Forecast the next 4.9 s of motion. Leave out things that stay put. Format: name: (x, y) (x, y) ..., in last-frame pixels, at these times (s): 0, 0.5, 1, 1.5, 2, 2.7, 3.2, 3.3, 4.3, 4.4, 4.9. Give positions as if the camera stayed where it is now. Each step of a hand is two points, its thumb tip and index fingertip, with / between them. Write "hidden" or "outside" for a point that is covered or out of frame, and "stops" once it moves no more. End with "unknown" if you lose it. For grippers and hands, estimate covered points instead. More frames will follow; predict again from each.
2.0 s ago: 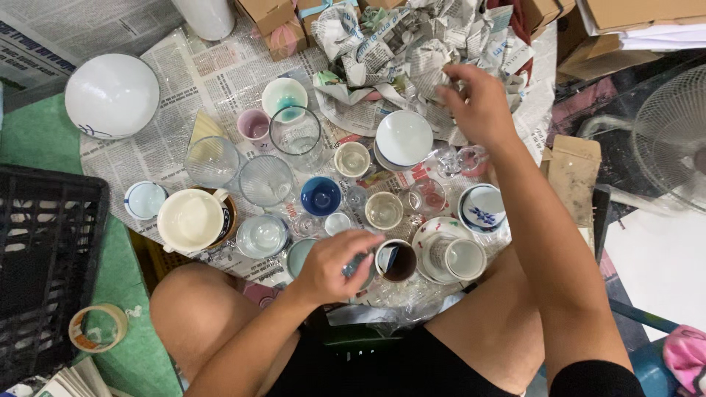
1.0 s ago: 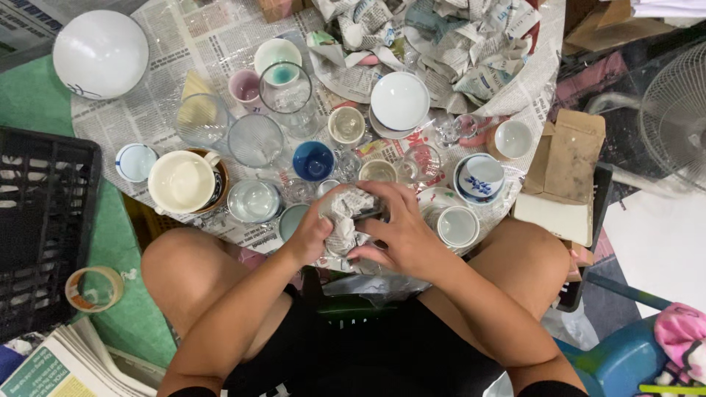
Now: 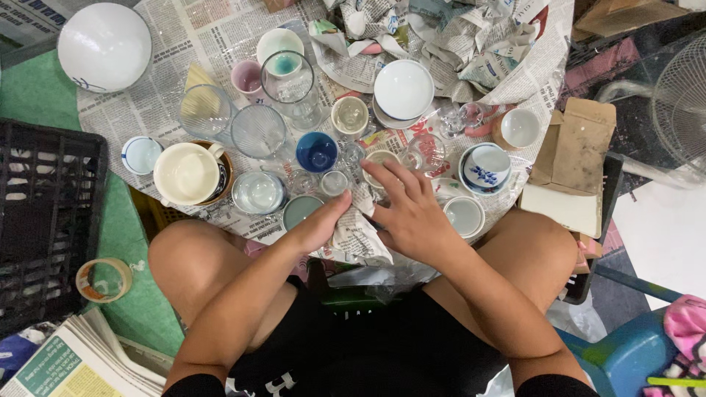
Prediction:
tan ceramic cup with white interior: hidden hidden hidden (345, 213) (370, 222) (404, 207) (432, 79) (418, 81) (405, 82) (405, 83) (406, 73)
newspaper sheet with blue panel and yellow photo: (357, 234) (359, 221) (356, 200) (333, 220) (351, 206) (260, 191) (349, 210) (350, 216) (355, 223) (354, 224) (348, 204)
left hand: (344, 191)/(369, 199) (329, 187)/(361, 216) (314, 182)/(359, 193) (342, 192)/(360, 198) (331, 186)/(334, 195) (266, 171)/(282, 176) (328, 193)/(340, 198) (331, 195)/(343, 199) (334, 196)/(343, 203) (332, 195)/(343, 199) (324, 190)/(334, 175)
right hand: (378, 228)/(376, 214) (426, 175)/(418, 185) (374, 222)/(368, 194) (379, 230)/(374, 201) (375, 221)/(380, 213) (431, 156)/(404, 174) (427, 110)/(439, 99) (411, 112)/(422, 102) (399, 114)/(408, 98) (396, 111)/(404, 95) (370, 203)/(375, 148)

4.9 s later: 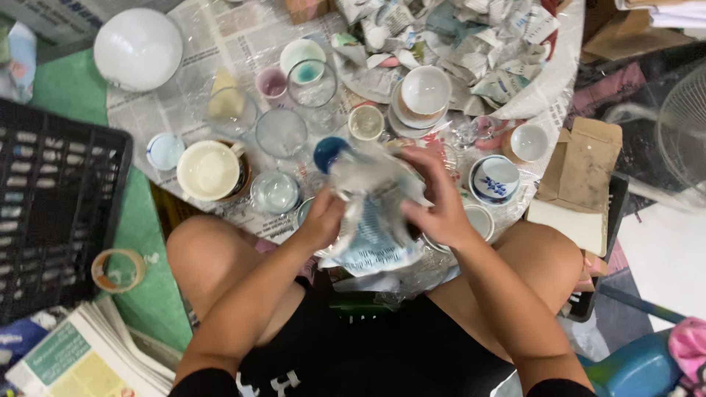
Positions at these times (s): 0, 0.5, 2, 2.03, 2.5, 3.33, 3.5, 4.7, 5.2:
newspaper sheet with blue panel and yellow photo: (371, 210) (394, 196) (415, 180) (415, 182) (393, 168) (390, 164) (390, 166) (393, 210) (395, 219)
left hand: (345, 195)/(356, 182) (343, 196)/(348, 146) (360, 209)/(363, 207) (361, 206)/(364, 204) (356, 178)/(355, 189) (348, 174)/(348, 175) (351, 178)/(347, 180) (323, 188)/(346, 179) (378, 218)/(382, 203)
right hand: (396, 207)/(404, 156) (446, 162)/(456, 148) (480, 156)/(487, 150) (480, 156)/(487, 150) (444, 185)/(485, 141) (440, 180)/(444, 155) (444, 177)/(445, 159) (439, 186)/(465, 150) (410, 224)/(419, 194)

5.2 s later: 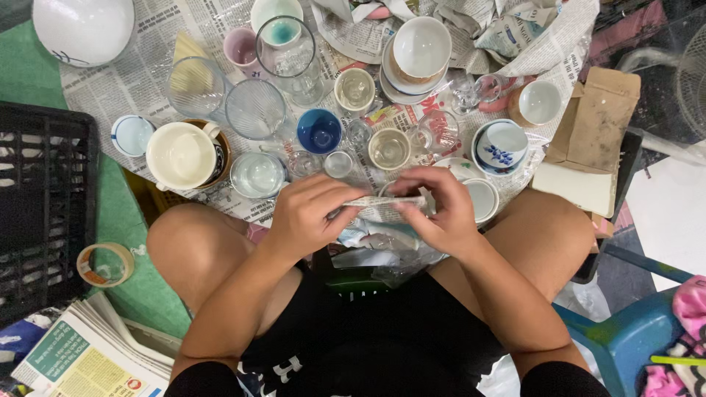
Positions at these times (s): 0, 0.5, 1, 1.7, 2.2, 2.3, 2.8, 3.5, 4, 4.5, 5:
newspaper sheet with blue panel and yellow photo: (381, 205) (372, 216) (381, 197) (378, 197) (372, 179) (368, 167) (376, 169) (374, 184) (371, 212) (372, 217) (379, 221)
left hand: (361, 206)/(364, 191) (338, 200)/(332, 190) (336, 193)/(323, 192) (344, 183)/(334, 185) (334, 169)/(336, 163) (326, 160)/(330, 154) (338, 172)/(340, 156) (313, 177)/(336, 180) (360, 205)/(358, 180) (350, 201)/(344, 190) (360, 209)/(354, 194)
right hand: (398, 208)/(406, 175) (417, 184)/(425, 175) (431, 159)/(439, 155) (426, 166)/(433, 138) (401, 179)/(403, 159) (401, 182)/(401, 155) (409, 163)/(407, 150) (436, 155)/(417, 142) (394, 202)/(390, 191) (402, 178)/(395, 171) (397, 182)/(392, 175)

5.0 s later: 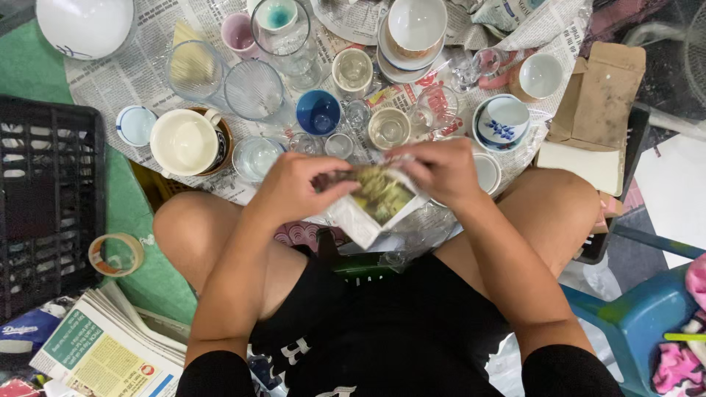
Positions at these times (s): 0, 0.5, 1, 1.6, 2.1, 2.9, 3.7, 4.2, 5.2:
newspaper sheet with blue panel and yellow photo: (375, 201) (362, 204) (356, 146) (379, 174) (374, 176) (372, 188) (368, 159) (371, 168) (364, 167)
left hand: (355, 189)/(349, 175) (353, 183)/(342, 179) (340, 146)/(336, 140) (338, 163)/(352, 154) (331, 170)/(354, 169) (349, 177)/(349, 166) (355, 169)/(347, 149) (354, 169)/(356, 152) (349, 160)/(350, 152)
right hand: (392, 162)/(387, 155) (384, 177)/(386, 159) (387, 164)/(383, 135) (389, 162)/(395, 146) (390, 162)/(391, 137) (388, 168)/(387, 162) (374, 198)/(379, 143) (388, 162)/(387, 148) (373, 176)/(369, 158)

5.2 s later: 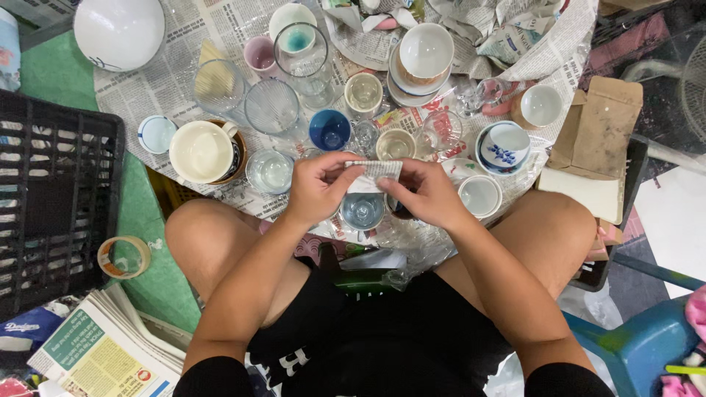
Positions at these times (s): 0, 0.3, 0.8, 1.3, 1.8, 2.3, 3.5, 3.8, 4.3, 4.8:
newspaper sheet with blue panel and yellow photo: (373, 175) (377, 175) (277, 179) outside outside hidden hidden hidden hidden hidden
crumpled newspaper-wrapped bundle: (509, 44) (509, 44) (509, 44) (509, 44) (509, 44) (509, 44) (509, 44) (509, 44) (534, 32) (539, 26)
left hand: (359, 168)/(360, 161) (362, 172)/(363, 164) (248, 182)/(248, 165) outside outside outside (418, 201)/(444, 185) (411, 206)/(436, 189) (415, 213)/(445, 192) (417, 214)/(448, 195)
right hand: (381, 184)/(378, 168) (389, 182)/(386, 181) (351, 219)/(344, 170) (251, 320)/(227, 270) (238, 334)/(221, 304) (238, 344)/(220, 315) (491, 82)/(482, 64) (527, 33)/(524, 19) (511, 59)/(524, 32) (525, 47)/(518, 23)

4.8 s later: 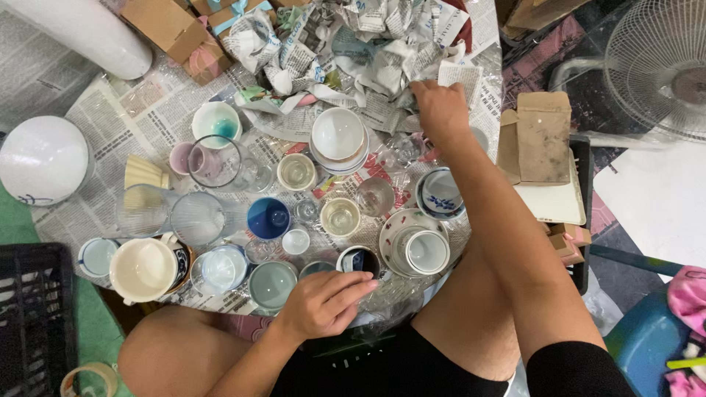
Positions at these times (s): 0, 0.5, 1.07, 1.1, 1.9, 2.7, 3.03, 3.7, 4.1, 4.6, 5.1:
crumpled newspaper-wrapped bundle: (435, 86) (429, 80) (426, 73) (426, 74) (429, 45) (361, 154) (367, 185) (287, 262) (288, 260) (296, 246) (302, 247)
left hand: (354, 298)/(372, 282) (353, 297)/(374, 282) (356, 298)/(376, 282) (356, 298)/(376, 282) (353, 298)/(366, 282) (155, 313)/(290, 254) (140, 373)/(297, 296) (211, 250)/(289, 232) (260, 238)/(287, 241) (263, 254)/(294, 236) (263, 282)/(299, 250)
right hand: (428, 104)/(417, 85) (402, 99)/(419, 66) (409, 96)/(419, 77) (409, 96)/(419, 77) (443, 52)/(459, 22) (395, 185)/(416, 145) (390, 218)/(415, 177) (334, 275)/(318, 283) (321, 283)/(321, 283) (335, 271)/(316, 264) (329, 247)/(331, 236)

